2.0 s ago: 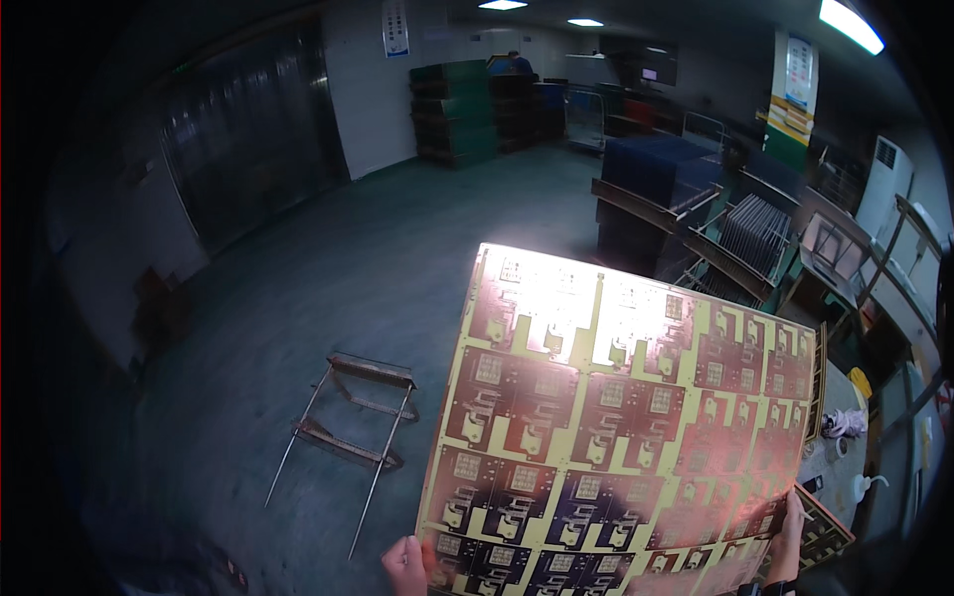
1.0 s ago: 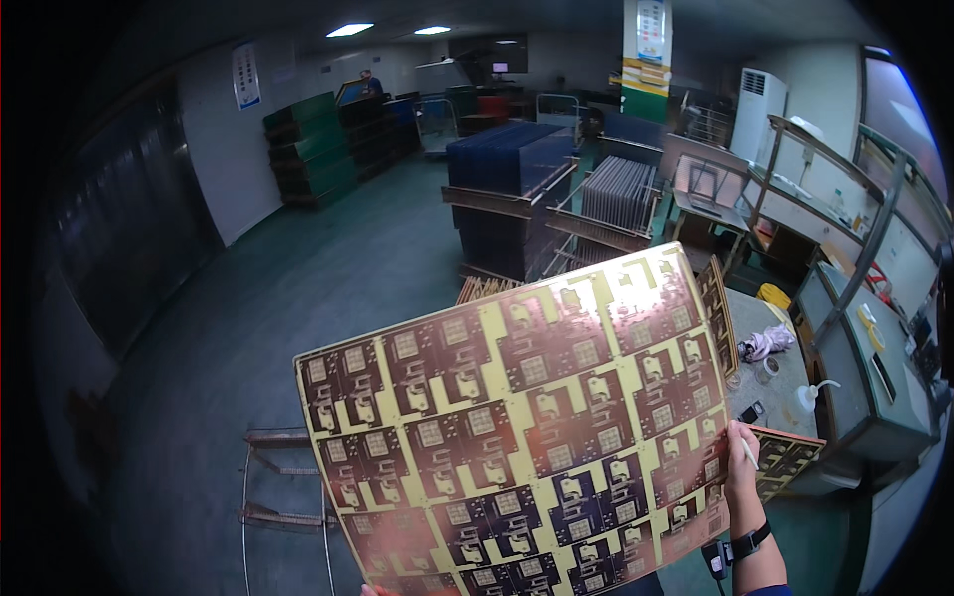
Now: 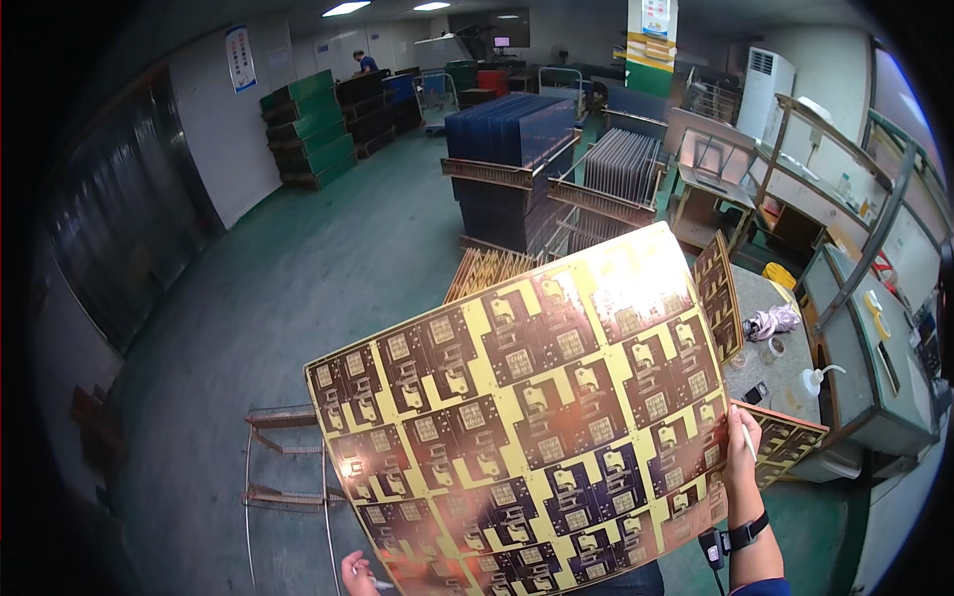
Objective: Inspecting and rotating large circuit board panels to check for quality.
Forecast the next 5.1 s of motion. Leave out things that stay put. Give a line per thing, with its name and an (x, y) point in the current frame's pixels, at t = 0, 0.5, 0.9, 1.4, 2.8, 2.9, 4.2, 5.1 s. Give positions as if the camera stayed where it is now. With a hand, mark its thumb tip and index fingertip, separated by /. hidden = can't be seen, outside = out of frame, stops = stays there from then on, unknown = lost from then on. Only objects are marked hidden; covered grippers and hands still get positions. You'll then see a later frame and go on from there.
large copper circuit board panel: (522, 447) (524, 464) (530, 460) (531, 456) (537, 471) (536, 470) (543, 460) (539, 470)
white pen-like tool: (748, 441) (752, 439) hidden hidden hidden hidden (736, 387) (734, 395)
small white cloth: (380, 583) (368, 557) (370, 573) outside outside outside hidden hidden
left hand: (357, 561)/(361, 555) (353, 530)/(359, 524) (350, 546)/(357, 540) (364, 578)/(365, 559) (363, 569)/(355, 549) (360, 567)/(353, 548) (318, 561)/(330, 560) (337, 557)/(353, 557)
right hand: (733, 407)/(720, 425) (734, 406)/(723, 420) (722, 374)/(718, 389) (708, 366)/(703, 378) (702, 375)/(699, 390) (701, 377)/(699, 390) (707, 392)/(693, 391) (705, 395)/(697, 411)

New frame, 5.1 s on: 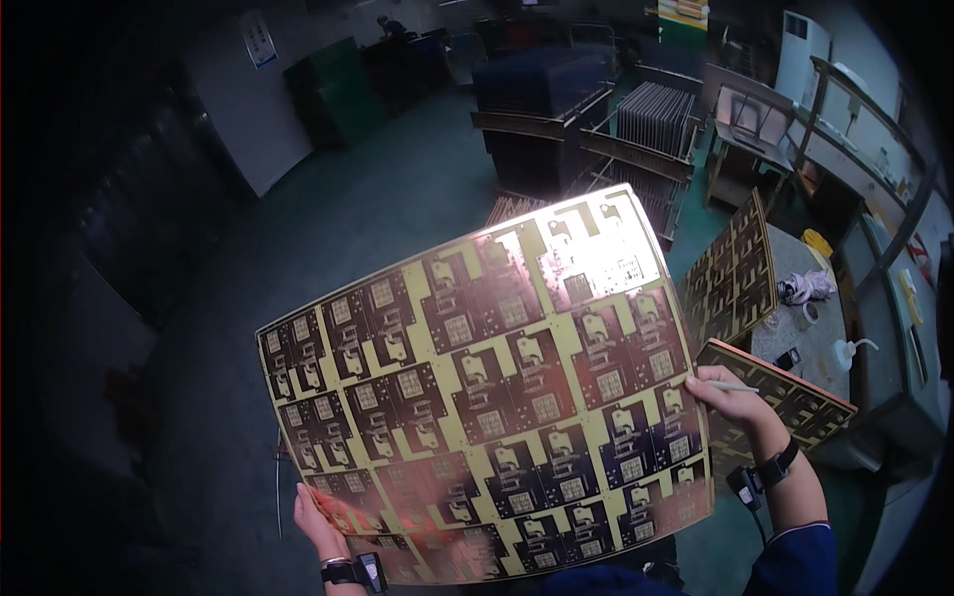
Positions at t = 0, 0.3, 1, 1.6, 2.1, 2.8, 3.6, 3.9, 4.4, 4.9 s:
large copper circuit board panel: (465, 432) (463, 430) (469, 432) (468, 421) (469, 430) (463, 424) (465, 419) (461, 415) (462, 412) (468, 432)
white pen-like tool: (730, 387) (724, 385) (702, 384) (695, 384) (691, 386) (695, 380) (704, 387) (706, 386) (715, 386) (733, 364)
left hand: (298, 482)/(313, 484) (297, 490)/(310, 496) (301, 506)/(306, 504) (300, 508)/(304, 502) (303, 507)/(305, 500) (307, 510)/(310, 505) (315, 506)/(316, 500) (309, 511)/(311, 501) (317, 509)/(319, 501) (310, 502)/(309, 494)
right hand: (689, 380)/(682, 397) (683, 383)/(682, 401) (669, 373)/(659, 372) (665, 376)/(658, 371) (663, 375)/(656, 370) (667, 366)/(657, 358) (674, 368)/(664, 358) (676, 367)/(667, 357) (686, 367)/(674, 353) (697, 356)/(682, 338)

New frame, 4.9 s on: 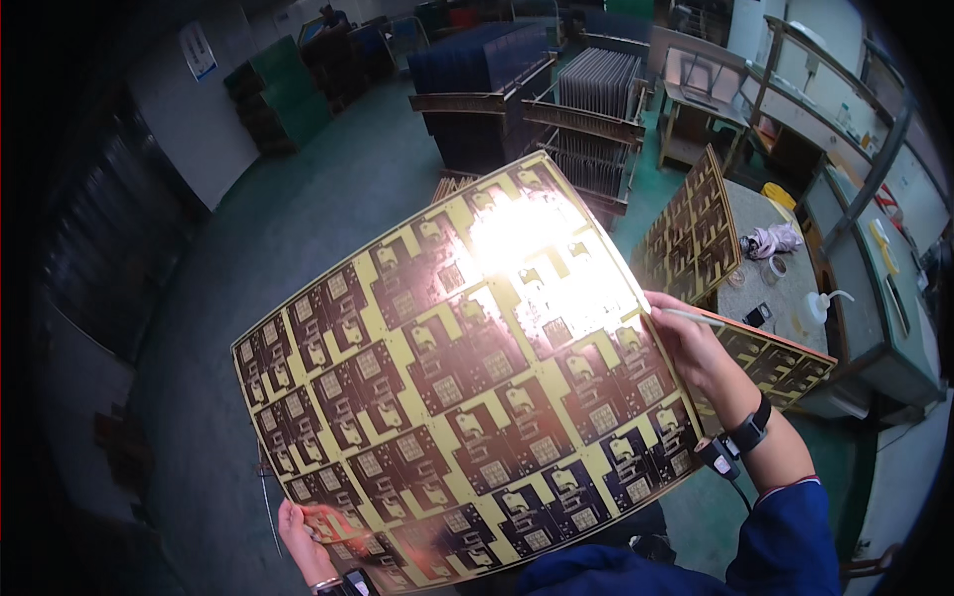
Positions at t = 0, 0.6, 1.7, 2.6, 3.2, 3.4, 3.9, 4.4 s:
large copper circuit board panel: (440, 410) (440, 409) (454, 421) (451, 400) (429, 466) (465, 436) (476, 429) (479, 429)
white pen-like tool: (690, 316) (700, 296) hidden (749, 302) hidden hidden hidden hidden
left hand: (294, 505)/(291, 497) (275, 495)/(279, 492) (287, 499)/(293, 476) (290, 489)/(296, 489) (289, 470)/(294, 468) (281, 468)/(299, 451) (311, 500)/(320, 482) (306, 505)/(314, 486)
right hand: (653, 312)/(636, 298) (657, 300)/(636, 291) (716, 278)/(709, 275) (714, 301)/(702, 292) (734, 365)/(730, 341) (755, 471)/(749, 447) (747, 408)/(730, 394) (734, 395)/(718, 387)

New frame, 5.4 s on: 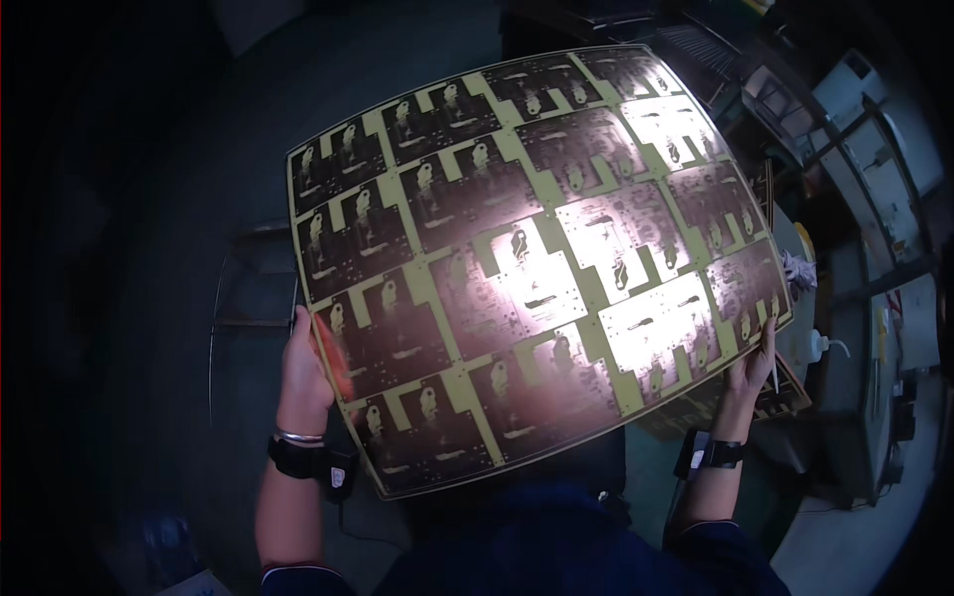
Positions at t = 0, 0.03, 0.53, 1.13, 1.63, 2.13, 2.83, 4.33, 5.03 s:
large copper circuit board panel: (544, 231) (548, 228) (559, 226) (561, 220) (557, 213) (549, 217) (544, 225) (543, 231) (551, 233)
white pen-like tool: (775, 370) (774, 370) (784, 356) (788, 354) (799, 349) (794, 351) (774, 356) (765, 344) (768, 344)
left hand: (303, 305)/(324, 317) (304, 306)/(324, 319) (294, 316)/(313, 333) (297, 316)/(314, 333) (292, 327)/(310, 338) (305, 332)/(325, 343) (317, 338)/(335, 341) (319, 355)/(351, 337) (297, 353)/(343, 318)
right hand: (775, 325)/(768, 302) (774, 325)/(767, 302) (772, 320)/(763, 300) (774, 323)/(763, 300) (776, 324)/(763, 317) (771, 325)/(761, 310) (751, 334)/(744, 322) (751, 314)/(742, 305) (744, 304)/(734, 296)

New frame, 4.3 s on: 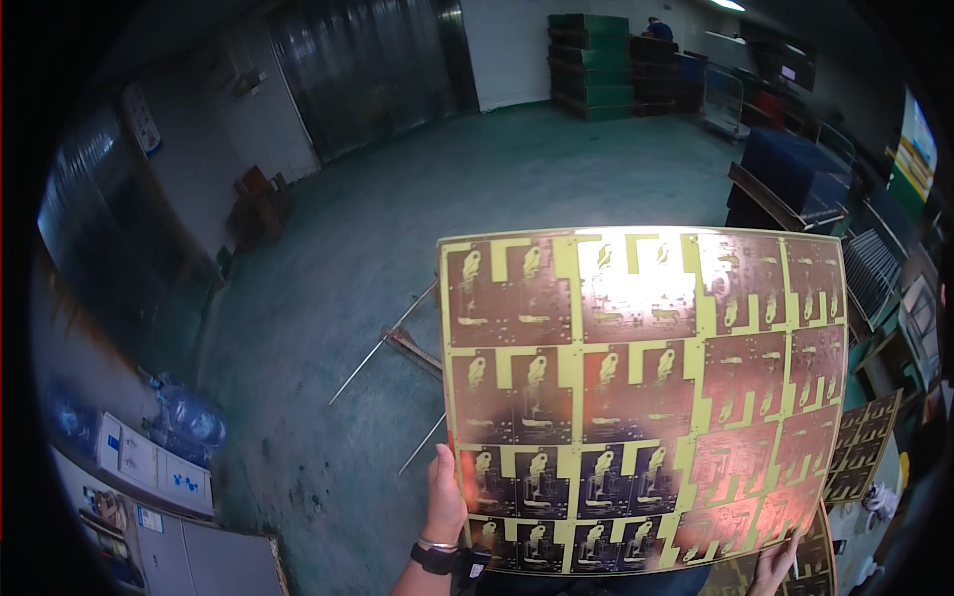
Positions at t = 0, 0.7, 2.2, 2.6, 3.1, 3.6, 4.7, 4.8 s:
white pen-like tool: (794, 560) (798, 559) (824, 540) (820, 548) (810, 554) (814, 551) (798, 547) (797, 548)
small white cloth: hidden hidden hidden (482, 455) (462, 508) hidden hidden hidden
left hand: (436, 445)/(469, 439) (422, 442)/(473, 427) (466, 400)/(504, 405) (483, 422)/(497, 425) (472, 476)/(485, 480) (466, 472)/(474, 485) (467, 460)/(482, 469) (468, 460)/(482, 469)
right hand: (798, 531)/(794, 520) (797, 518)/(793, 508) (829, 508)/(821, 495) (826, 510)/(815, 498) (809, 516)/(802, 510) (817, 519)/(818, 507) (792, 522)/(790, 519) (792, 523)/(790, 519)

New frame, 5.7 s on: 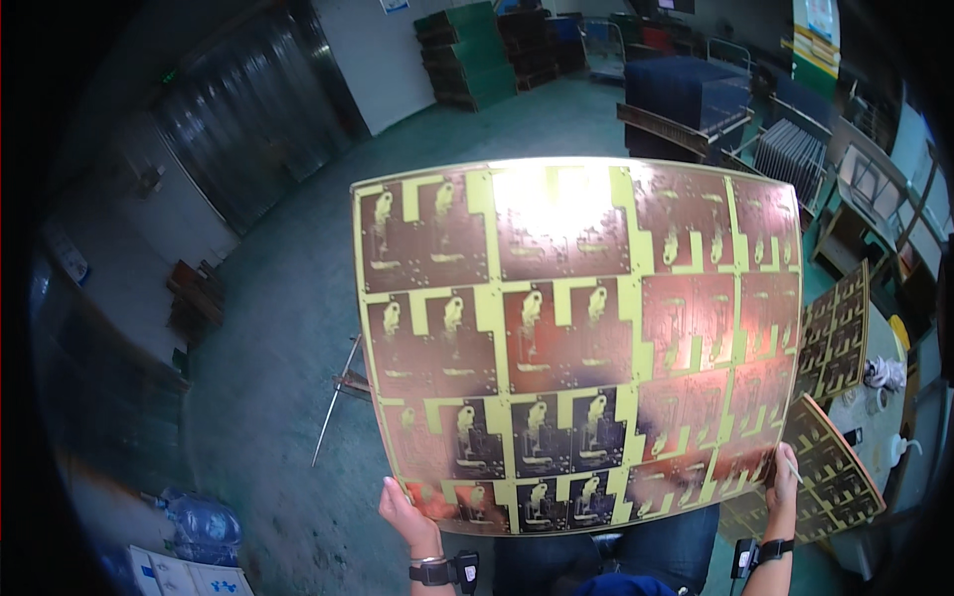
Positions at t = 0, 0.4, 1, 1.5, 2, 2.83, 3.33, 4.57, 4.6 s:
large copper circuit board panel: (614, 358) (614, 359) (609, 363) (608, 361) (610, 352) (723, 313) (913, 294) (814, 333) (814, 333)
white pen-like tool: (794, 471) (784, 467) (776, 469) (790, 462) (816, 464) (845, 508) hidden (822, 419) (818, 426)
small white cloth: hidden hidden hidden hidden hidden hidden (589, 391) (533, 473) (534, 474)
left hand: (385, 480)/(407, 485) (387, 478)/(410, 488) (387, 476)/(407, 478) (395, 479)/(419, 487) (400, 482)/(416, 487) (450, 367)/(463, 362) (588, 359)/(600, 350) (537, 443)/(541, 438) (536, 444)/(540, 440)
right hand: (780, 445)/(774, 448) (771, 444)/(764, 447) (767, 444)/(759, 450) (780, 438)/(773, 445) (800, 442)/(795, 445) (837, 483)/(835, 465) unknown

